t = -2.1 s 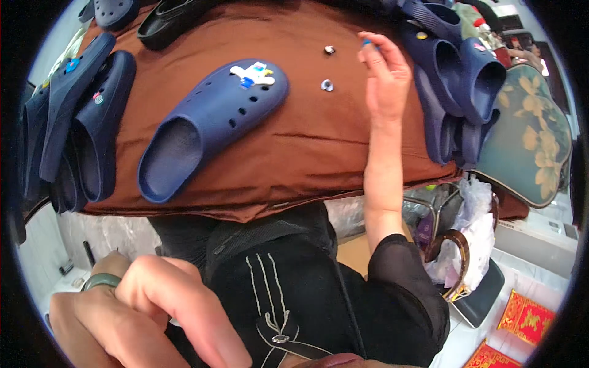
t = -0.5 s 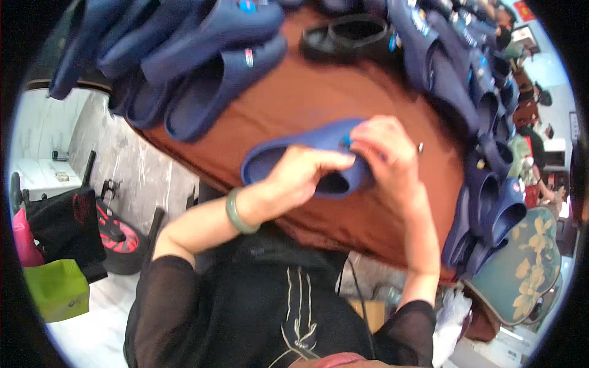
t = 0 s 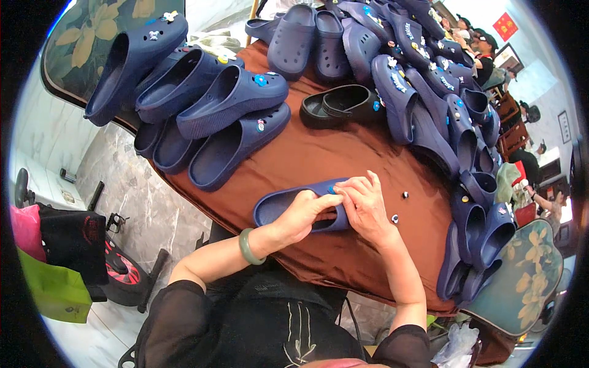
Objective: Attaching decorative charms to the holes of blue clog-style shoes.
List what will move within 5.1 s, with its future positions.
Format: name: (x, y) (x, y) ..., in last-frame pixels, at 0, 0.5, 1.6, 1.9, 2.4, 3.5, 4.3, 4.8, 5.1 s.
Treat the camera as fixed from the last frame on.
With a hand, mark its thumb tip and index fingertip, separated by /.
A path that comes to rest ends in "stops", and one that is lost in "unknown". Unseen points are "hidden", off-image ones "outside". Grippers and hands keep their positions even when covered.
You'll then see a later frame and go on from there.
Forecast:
navy blue clog: (308, 202) (327, 184) (319, 187) (315, 186) stops
blue flower charm: (331, 190) (325, 162) (320, 161) (318, 161) (321, 161) (321, 163) (322, 162) (320, 159) (317, 158)
small black and white charm: (406, 194) (406, 194) (352, 190) (342, 190) (342, 189) (352, 184) (340, 186) (338, 182) (336, 181)
left hand: (338, 202)/(343, 196) (341, 175)/(346, 179) (323, 165)/(336, 170) (322, 170)/(329, 189) (332, 177)/(339, 188) (330, 177)/(333, 187) (332, 174)/(342, 187) (343, 190)/(337, 186) (334, 189)/(328, 180)
right hand: (340, 196)/(338, 191) (425, 190)/(422, 187) (351, 197)/(356, 187) (343, 201)/(344, 190) (339, 202)/(345, 189) (350, 195)/(354, 189) (339, 208)/(339, 191) (340, 211)/(337, 193) (397, 213)/(398, 206)

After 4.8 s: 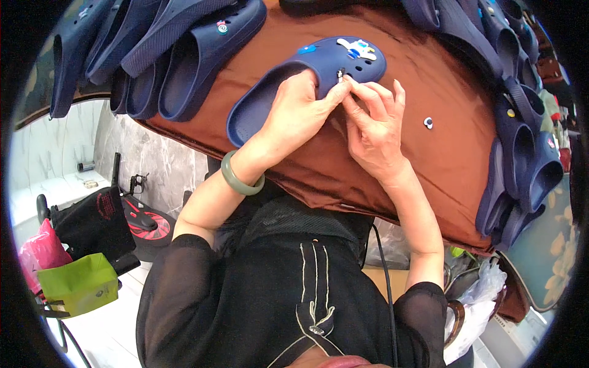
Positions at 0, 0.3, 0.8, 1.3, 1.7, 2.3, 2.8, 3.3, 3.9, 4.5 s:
navy blue clog: (307, 83) (306, 84) (307, 82) (304, 85) (303, 84) (303, 83) (306, 83) (297, 80) (106, 16) (103, 15)
round blue and white charm: (428, 122) (427, 121) (403, 94) (369, 63) (366, 66) (360, 67) (362, 71) (359, 66) hidden hidden
left hand: (347, 85)/(341, 80) (336, 85)/(329, 75) (348, 83)/(331, 88) (348, 86)/(336, 83) (349, 88)/(338, 79) (347, 86)/(337, 78) (352, 84)/(328, 90) (335, 79)/(318, 74) outside/(110, 4) (107, 10)/(82, 18)
right hand: (351, 114)/(340, 90) (430, 117)/(431, 109) (404, 104)/(403, 92) (373, 79)/(372, 60) (378, 78)/(374, 61) (370, 78)/(365, 66) (365, 90)/(360, 70) (391, 84)/(392, 66) (368, 91)/(365, 81) (356, 97)/(356, 90)

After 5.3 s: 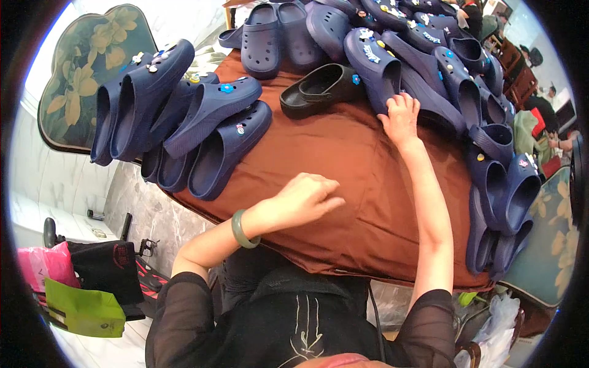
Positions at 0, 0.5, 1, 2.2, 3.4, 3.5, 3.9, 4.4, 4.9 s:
navy blue clog: (374, 72) (353, 183) (327, 190) (328, 194) (323, 191) (323, 193) (322, 195) (315, 196) (317, 194)
white rabbit charm with blue hat: (364, 34) (383, 148) (370, 170) (396, 151) (401, 162) stops
blue Alice banner charm: (371, 53) (353, 157) (335, 166) (335, 168) (334, 166) (335, 168) (325, 155) (331, 147) (335, 145)
yellow heart charm: hidden (379, 185) (350, 201) (349, 202) (351, 203) stops
yellow ring-shaped charm: hidden (386, 169) (366, 191) (365, 192) (395, 169) stops
left hand: (338, 203)/(334, 187) (327, 199)/(330, 168) (302, 186)/(301, 183) (348, 188)/(354, 176) (338, 180)/(344, 167) (339, 186)/(343, 170) (336, 184)/(340, 170) (336, 173)/(348, 178) (334, 174)/(344, 181)
right hand: (383, 115)/(391, 103) (321, 234)/(326, 221) (375, 183)/(366, 161) (400, 150)/(401, 146) (392, 165)/(394, 157) (373, 170)/(372, 155) (328, 159)/(332, 161) (329, 152)/(334, 137) (346, 215)/(341, 182)

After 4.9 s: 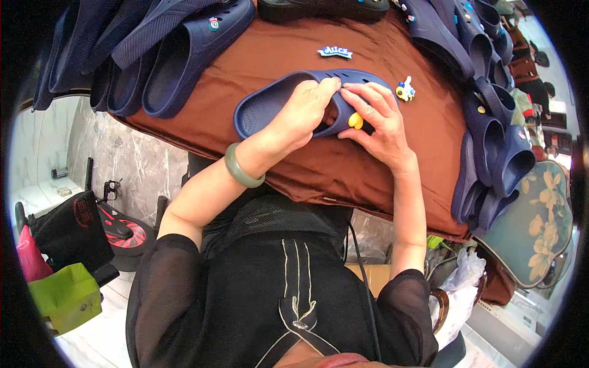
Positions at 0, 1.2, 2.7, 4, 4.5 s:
navy blue clog: (313, 104) (320, 104) stops
white rabbit charm with blue hat: (406, 89) (406, 89) (381, 98) (400, 122) (410, 128)
yellow heart charm: (355, 121) (408, 104) (402, 111) stops
left hand: (333, 83)/(344, 93) (332, 86)/(341, 93) (354, 95)/(364, 101) (362, 113)/(371, 111) (359, 115)/(361, 119)
right hand: (342, 134)/(344, 93) (402, 102)/(404, 94) (389, 114)/(390, 103) (398, 127)/(403, 95) (405, 136)/(408, 118)

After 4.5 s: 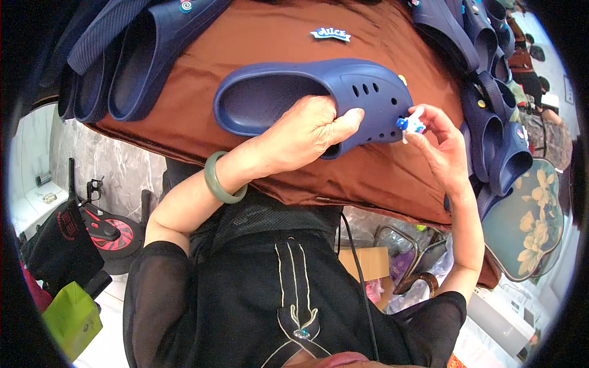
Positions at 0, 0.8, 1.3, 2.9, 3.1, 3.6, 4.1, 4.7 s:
navy blue clog: (315, 101) (316, 109) (328, 104) (328, 141) (327, 137) (331, 129) (325, 133) (317, 139)
white rabbit charm with blue hat: (411, 124) (403, 130) (405, 124) (377, 139) (375, 130) (380, 129) (375, 134) (382, 152)
left hand: (361, 114)/(361, 115) (360, 133)/(348, 136) (363, 133)/(374, 114) (343, 131)/(361, 123) (346, 85)/(369, 109) (338, 60)/(380, 109) (352, 102)/(376, 121) (346, 181)/(367, 151)
right hand: (407, 134)/(411, 114) (401, 139)/(416, 100) (396, 136)/(409, 92) (374, 152)/(367, 113) (371, 143)/(375, 106) (373, 155)/(386, 127) (369, 169)/(378, 141) (381, 156)/(388, 110)

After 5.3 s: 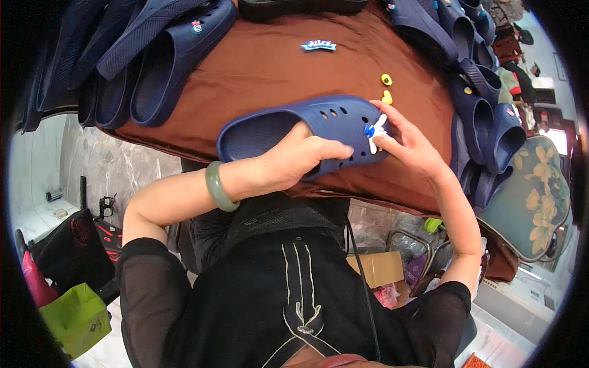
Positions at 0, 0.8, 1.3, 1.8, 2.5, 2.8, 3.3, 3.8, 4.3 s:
navy blue clog: (306, 133) (296, 132) (295, 135) (296, 135) (291, 110) (273, 83) (267, 83) (260, 84) (262, 85)
white rabbit charm with blue hat: (375, 132) (367, 120) (369, 124) (364, 116) (358, 107) (326, 59) (326, 59) (324, 57) (323, 54)
blue Alice banner charm: (318, 45) (318, 45) (318, 48) (322, 104) (315, 82) (277, 49) stops
yellow heart charm: (387, 97) (387, 97) (387, 97) (387, 97) (387, 97) (387, 97) (358, 105) (316, 88) (306, 91)
left hand: (350, 148)/(361, 125) (341, 132)/(349, 109) (342, 152)/(350, 120) (334, 149)/(344, 129) (322, 115)/(333, 105) (289, 62)/(294, 68) (283, 71)/(290, 86) (288, 70)/(300, 86) (290, 72)/(300, 87)
right hand: (375, 138)/(370, 107) (373, 99)/(365, 82) (334, 54)/(328, 46) (349, 115)/(339, 103) (376, 95)/(370, 85) (391, 93)/(392, 88) (359, 108)/(358, 97) (319, 92)/(316, 84) (309, 94)/(310, 85)

